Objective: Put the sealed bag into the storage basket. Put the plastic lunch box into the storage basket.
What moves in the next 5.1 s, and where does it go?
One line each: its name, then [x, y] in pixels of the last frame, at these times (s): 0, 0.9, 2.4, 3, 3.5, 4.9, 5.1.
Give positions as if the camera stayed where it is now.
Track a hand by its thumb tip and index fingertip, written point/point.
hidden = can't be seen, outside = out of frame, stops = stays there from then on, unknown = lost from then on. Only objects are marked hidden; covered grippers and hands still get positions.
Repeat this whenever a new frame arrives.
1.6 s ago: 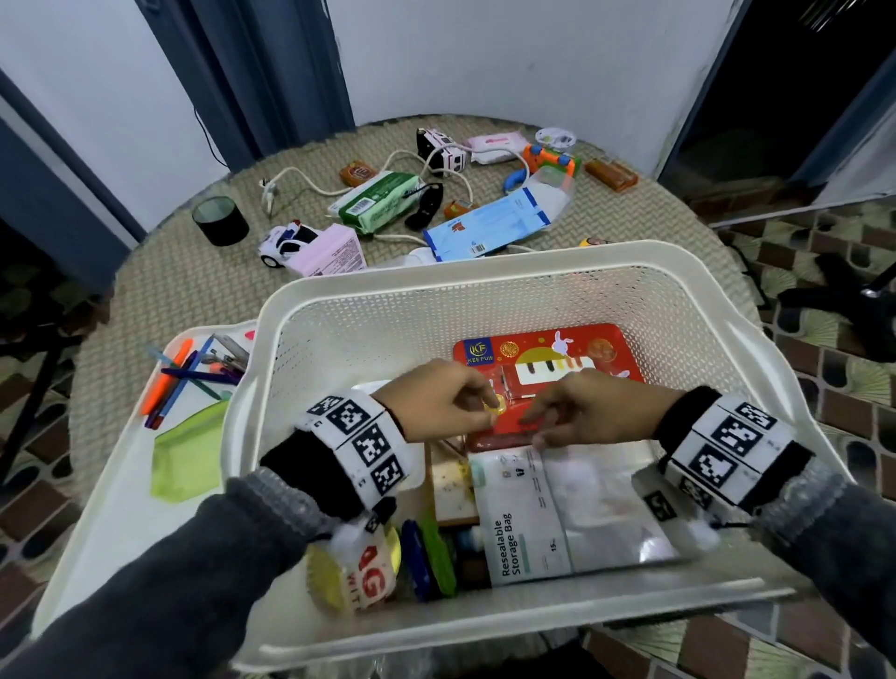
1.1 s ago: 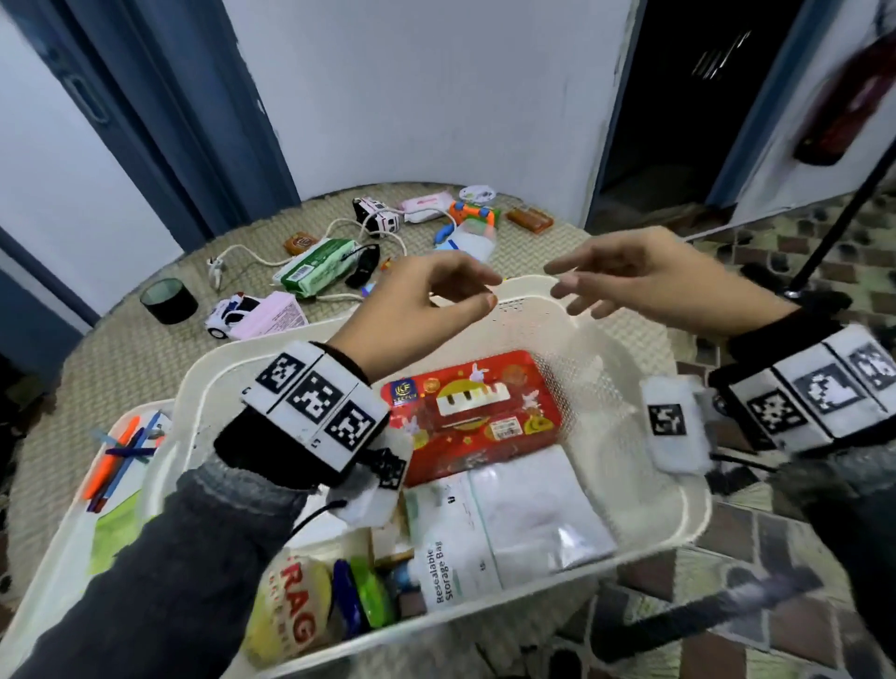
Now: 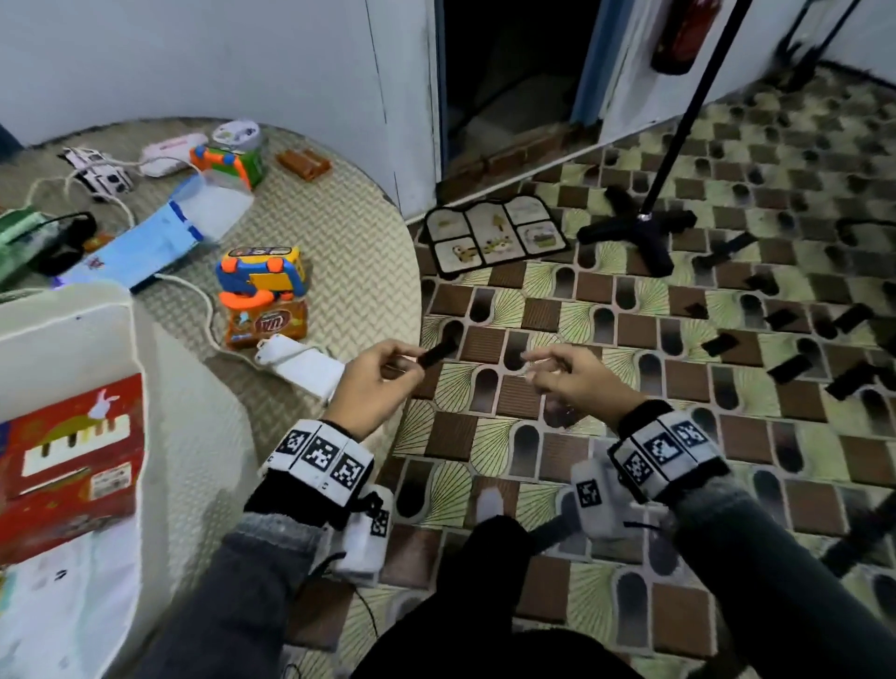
clear plastic lunch box: [214, 206] [214, 206] [212, 210] [208, 198] [228, 213] [337, 300] [341, 284]
left hand: [419, 371]/[426, 358] [370, 178]/[363, 171] [215, 195]/[187, 224] [213, 188]/[167, 195] [216, 198]/[202, 239] [360, 314]/[336, 332] [330, 283]/[299, 295]
right hand: [531, 380]/[523, 366] [411, 183]/[403, 183] [224, 188]/[208, 174] [224, 178]/[199, 162] [222, 167]/[214, 164] [358, 252]/[321, 246] [330, 236]/[307, 232]

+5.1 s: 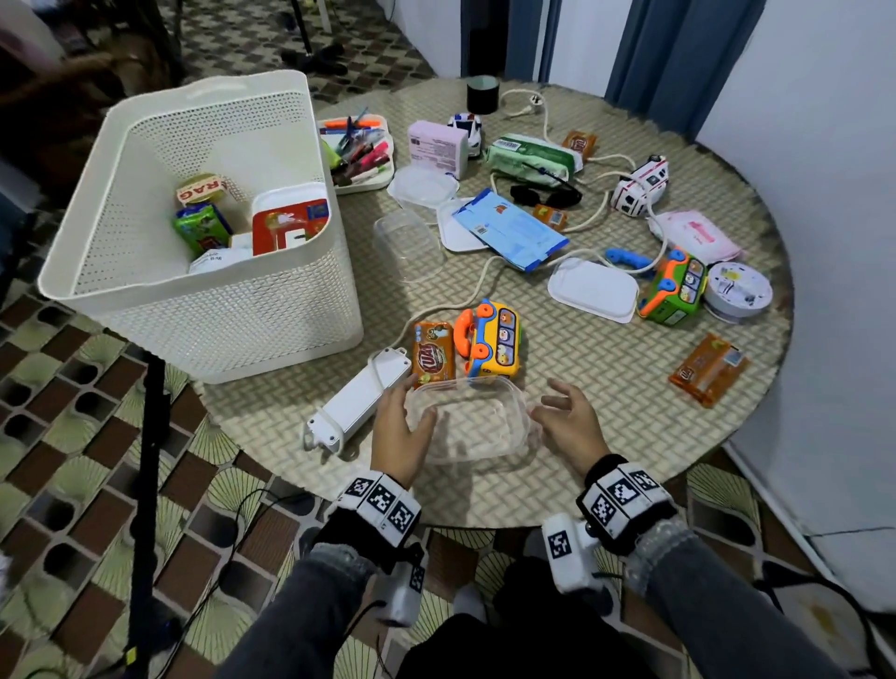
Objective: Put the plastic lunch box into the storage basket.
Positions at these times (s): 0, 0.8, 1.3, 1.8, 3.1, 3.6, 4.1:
clear plastic lunch box: [469, 421] [483, 435] [483, 435] [483, 435] [483, 435] [469, 423] [468, 427]
white lunch box lid: [594, 288] [590, 289] [586, 298] [565, 309] [464, 395] [467, 413] [467, 422]
left hand: [432, 405]/[418, 375] [563, 282]/[552, 272] [568, 300]/[548, 287] [546, 291]/[529, 276] [409, 400]/[407, 371] [418, 423]/[416, 380] [419, 431]/[420, 379]
right hand: [531, 406]/[546, 380] [614, 304]/[623, 287] [604, 303]/[622, 281] [591, 309]/[616, 300] [514, 380]/[512, 354] [508, 406]/[509, 365] [502, 468]/[497, 372]

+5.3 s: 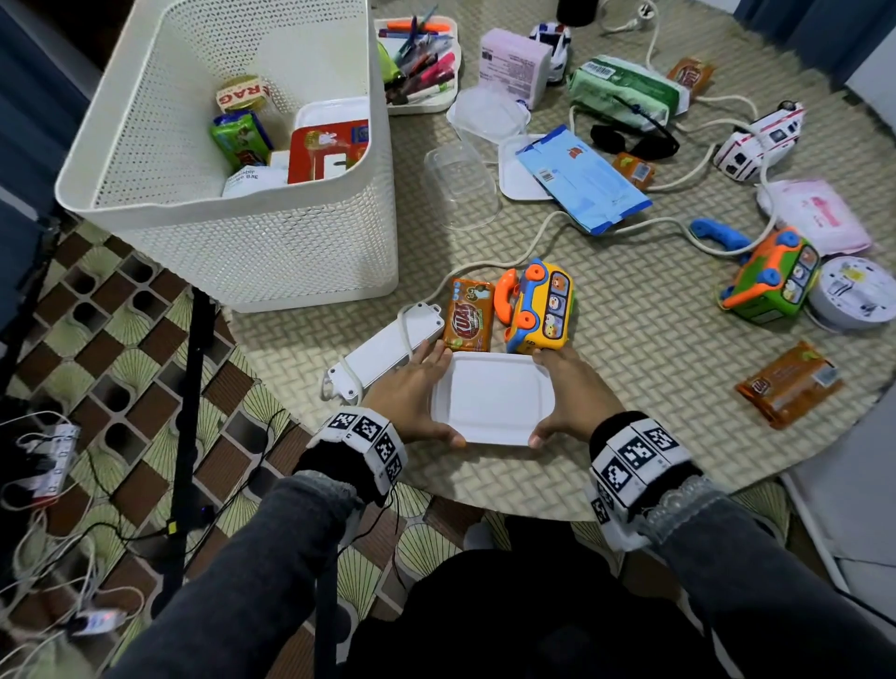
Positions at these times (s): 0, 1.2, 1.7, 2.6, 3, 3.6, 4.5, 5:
clear plastic lunch box: [493, 403] [496, 407] [487, 419] [372, 409] [272, 452] outside outside outside
white lunch box lid: [493, 398] [496, 401] [486, 414] [365, 403] [259, 448] outside outside outside
left hand: [464, 440]/[447, 344] [443, 394]/[447, 364] [463, 383]/[459, 369] [308, 393]/[303, 381] [198, 456]/[189, 447] outside outside outside
right hand: [530, 449]/[533, 365] [543, 402]/[538, 358] [531, 376]/[499, 337] [394, 375]/[381, 340] [300, 412]/[272, 387] outside outside outside

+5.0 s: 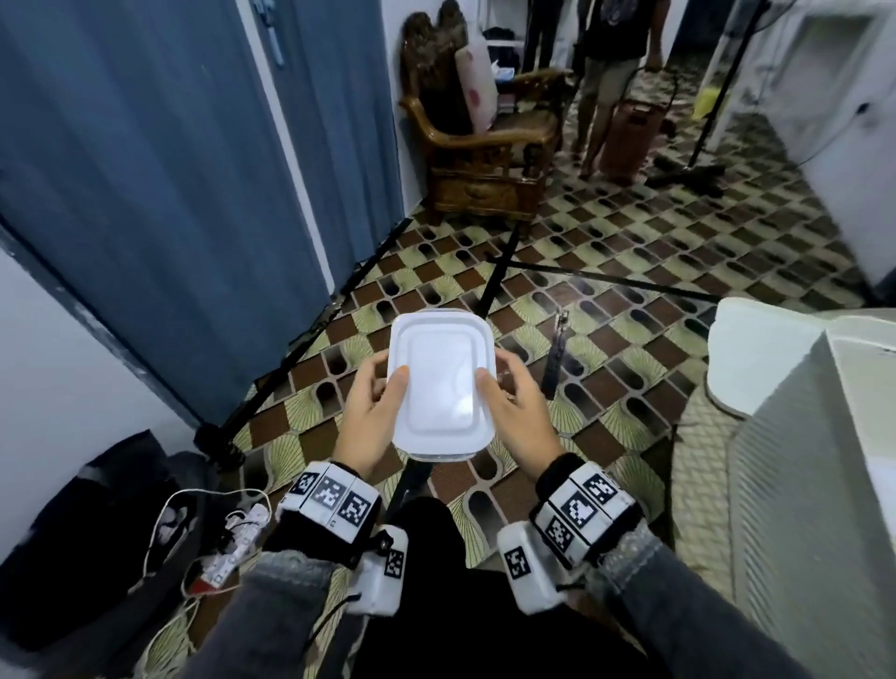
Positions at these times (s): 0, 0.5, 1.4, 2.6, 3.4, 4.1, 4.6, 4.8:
clear plastic lunch box: [442, 391] [625, 277] outside outside outside outside outside outside
white lunch box lid: [442, 384] [627, 273] outside outside outside outside outside outside
left hand: [400, 369]/[400, 354] [600, 249]/[603, 240] outside outside outside outside outside outside
right hand: [476, 370]/[476, 351] [670, 273]/[678, 263] outside outside outside outside outside outside

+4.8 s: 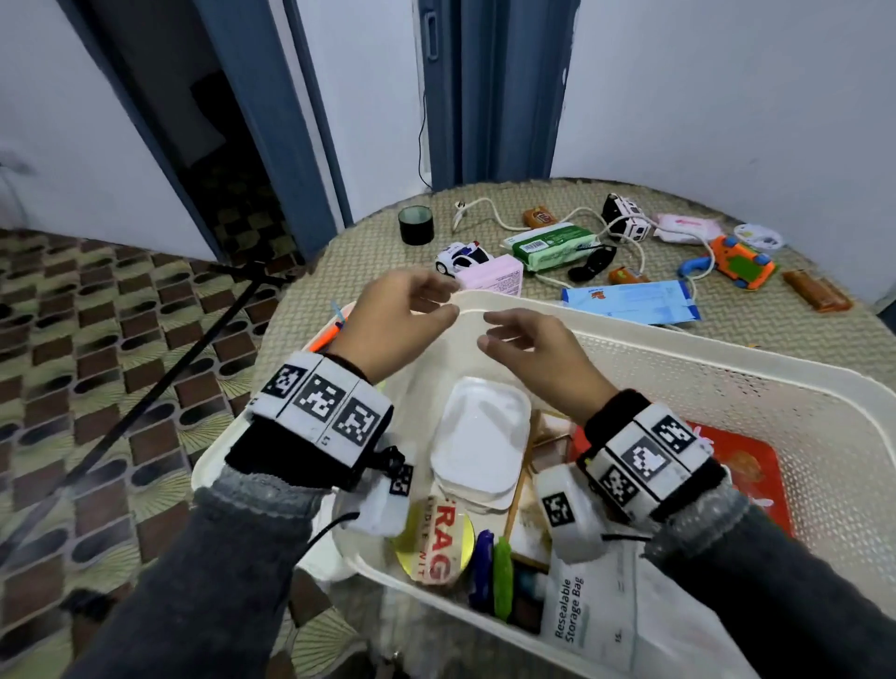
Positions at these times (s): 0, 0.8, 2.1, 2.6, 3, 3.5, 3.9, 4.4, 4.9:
clear plastic lunch box: hidden hidden hidden [521, 331] [521, 331] [521, 331] [521, 331] [527, 325] [536, 304]
left hand: [456, 308]/[465, 291] [15, 515]/[24, 490] [139, 311]/[150, 308] [240, 262]/[253, 261] [321, 246]/[329, 241] [399, 245]/[407, 241] [458, 255]/[473, 256] [511, 302]/[537, 296] [507, 294]/[534, 291]
right hand: [480, 338]/[484, 318] [87, 481]/[98, 465] [222, 344]/[231, 337] [283, 316]/[293, 311] [346, 301]/[357, 299] [401, 307]/[412, 302] [450, 309]/[462, 309] [513, 324]/[536, 352] [520, 302]/[541, 321]

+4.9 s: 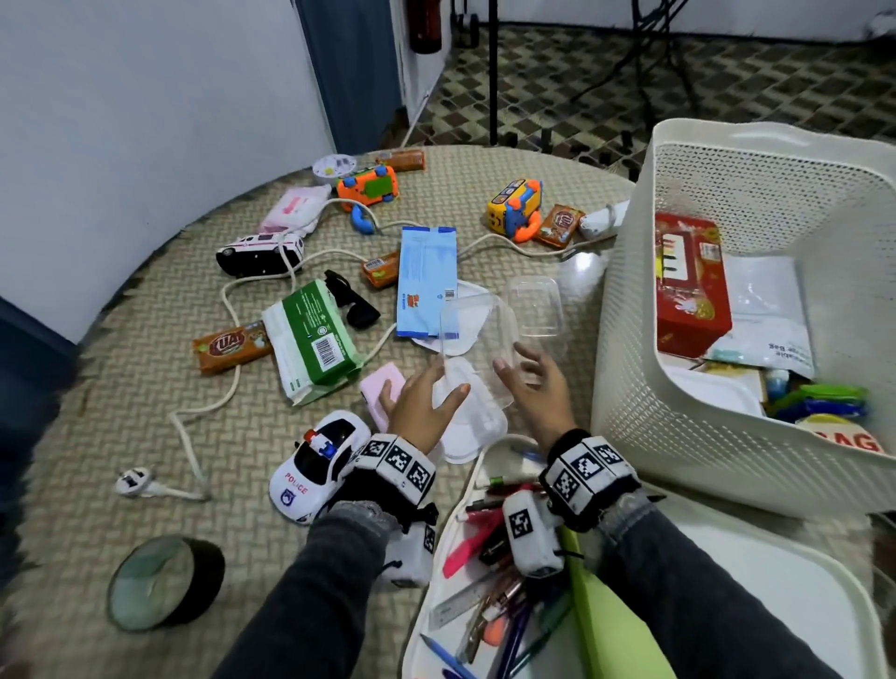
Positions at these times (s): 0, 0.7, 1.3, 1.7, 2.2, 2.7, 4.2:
clear plastic lunch box: [476, 350] [464, 454] [372, 576] [337, 600] [340, 608] [332, 617] [332, 617]
left hand: [469, 380]/[444, 352] [432, 457]/[396, 419] [346, 634]/[299, 567] [294, 644]/[288, 601] [302, 630]/[255, 595] [463, 473]/[446, 436] [474, 452]/[434, 410]
right hand: [499, 360]/[515, 344] [496, 515]/[524, 437] [406, 592]/[444, 516] [402, 610]/[420, 549] [416, 592]/[431, 537] [495, 449]/[498, 420] [494, 437]/[496, 415]

